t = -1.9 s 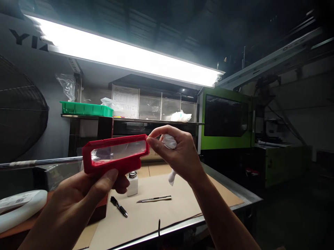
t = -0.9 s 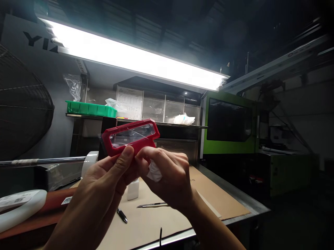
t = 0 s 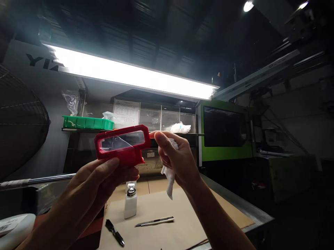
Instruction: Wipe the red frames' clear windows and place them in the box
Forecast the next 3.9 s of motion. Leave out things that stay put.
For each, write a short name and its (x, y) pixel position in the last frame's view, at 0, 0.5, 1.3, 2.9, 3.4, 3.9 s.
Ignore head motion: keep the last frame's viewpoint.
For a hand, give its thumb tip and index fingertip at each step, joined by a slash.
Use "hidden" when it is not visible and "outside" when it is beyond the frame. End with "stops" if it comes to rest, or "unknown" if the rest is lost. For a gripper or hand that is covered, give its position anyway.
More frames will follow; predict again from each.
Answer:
red frame with clear window: (123, 145) (128, 144) (135, 135) (141, 109) outside outside
white wiping cloth: (169, 170) (167, 180) (164, 174) (165, 163) outside hidden
left hand: (125, 154)/(131, 155) (129, 154)/(138, 156) unknown
right hand: (156, 132)/(151, 139) (158, 133)/(148, 140) (150, 137)/(157, 146) (158, 119)/(158, 133) outside outside

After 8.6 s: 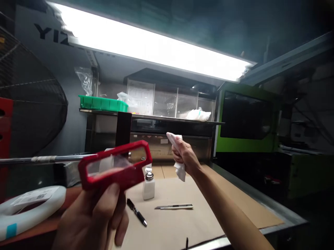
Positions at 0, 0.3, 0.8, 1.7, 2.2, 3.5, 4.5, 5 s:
red frame with clear window: (115, 167) (179, 97) hidden hidden hidden hidden hidden hidden
white wiping cloth: (178, 154) outside hidden hidden hidden hidden hidden hidden
left hand: (122, 173)/(119, 196) (184, 119)/(173, 140) unknown
right hand: (177, 137)/(166, 142) (325, 107)/(304, 59) unknown

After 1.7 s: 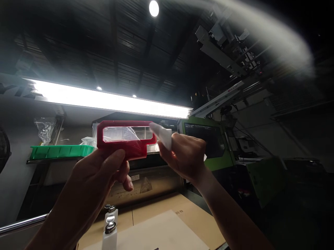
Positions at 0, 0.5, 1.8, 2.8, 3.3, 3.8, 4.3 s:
red frame with clear window: (127, 138) (126, 140) (123, 142) (119, 135) (127, 138) (127, 143) (127, 146)
white wiping cloth: (164, 136) (155, 142) (151, 178) (167, 144) (167, 152) (154, 152) (155, 150)
left hand: (130, 151)/(125, 165) (128, 154)/(126, 163) (126, 154)/(122, 169) (119, 151)/(122, 157) (126, 152)/(131, 155) (127, 156)/(132, 159) (126, 158)/(128, 165)
right hand: (160, 141)/(160, 141) (153, 145)/(155, 146) (155, 137)/(150, 151) (159, 151)/(145, 147) (161, 160)/(150, 147) (151, 158)/(158, 164) (152, 154)/(159, 163)

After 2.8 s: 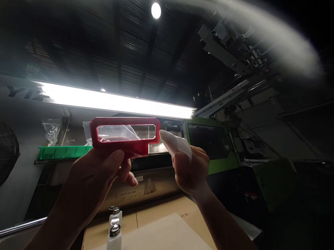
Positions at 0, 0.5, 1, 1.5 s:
red frame with clear window: (125, 135) (134, 138) (134, 144) (133, 146)
white wiping cloth: (176, 144) (177, 153) (162, 153) (163, 151)
left hand: (125, 152)/(129, 158) (133, 153)/(138, 156) (134, 158)/(139, 160) (133, 159)/(135, 167)
right hand: (168, 152)/(153, 147) (171, 162)/(159, 147) (159, 160)/(166, 165) (160, 156)/(167, 165)

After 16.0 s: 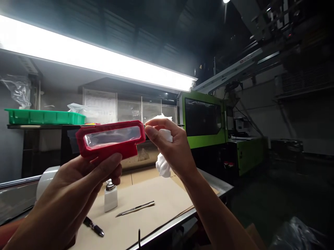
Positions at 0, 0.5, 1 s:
white wiping cloth: (164, 149) (162, 144) (156, 140)
red frame with clear window: (111, 140) (109, 141) (101, 141)
left hand: (122, 160)/(116, 160) (116, 156)/(116, 153) (111, 156)/(113, 151)
right hand: (143, 129)/(145, 129) (143, 127)/(144, 130) (136, 125)/(138, 124)

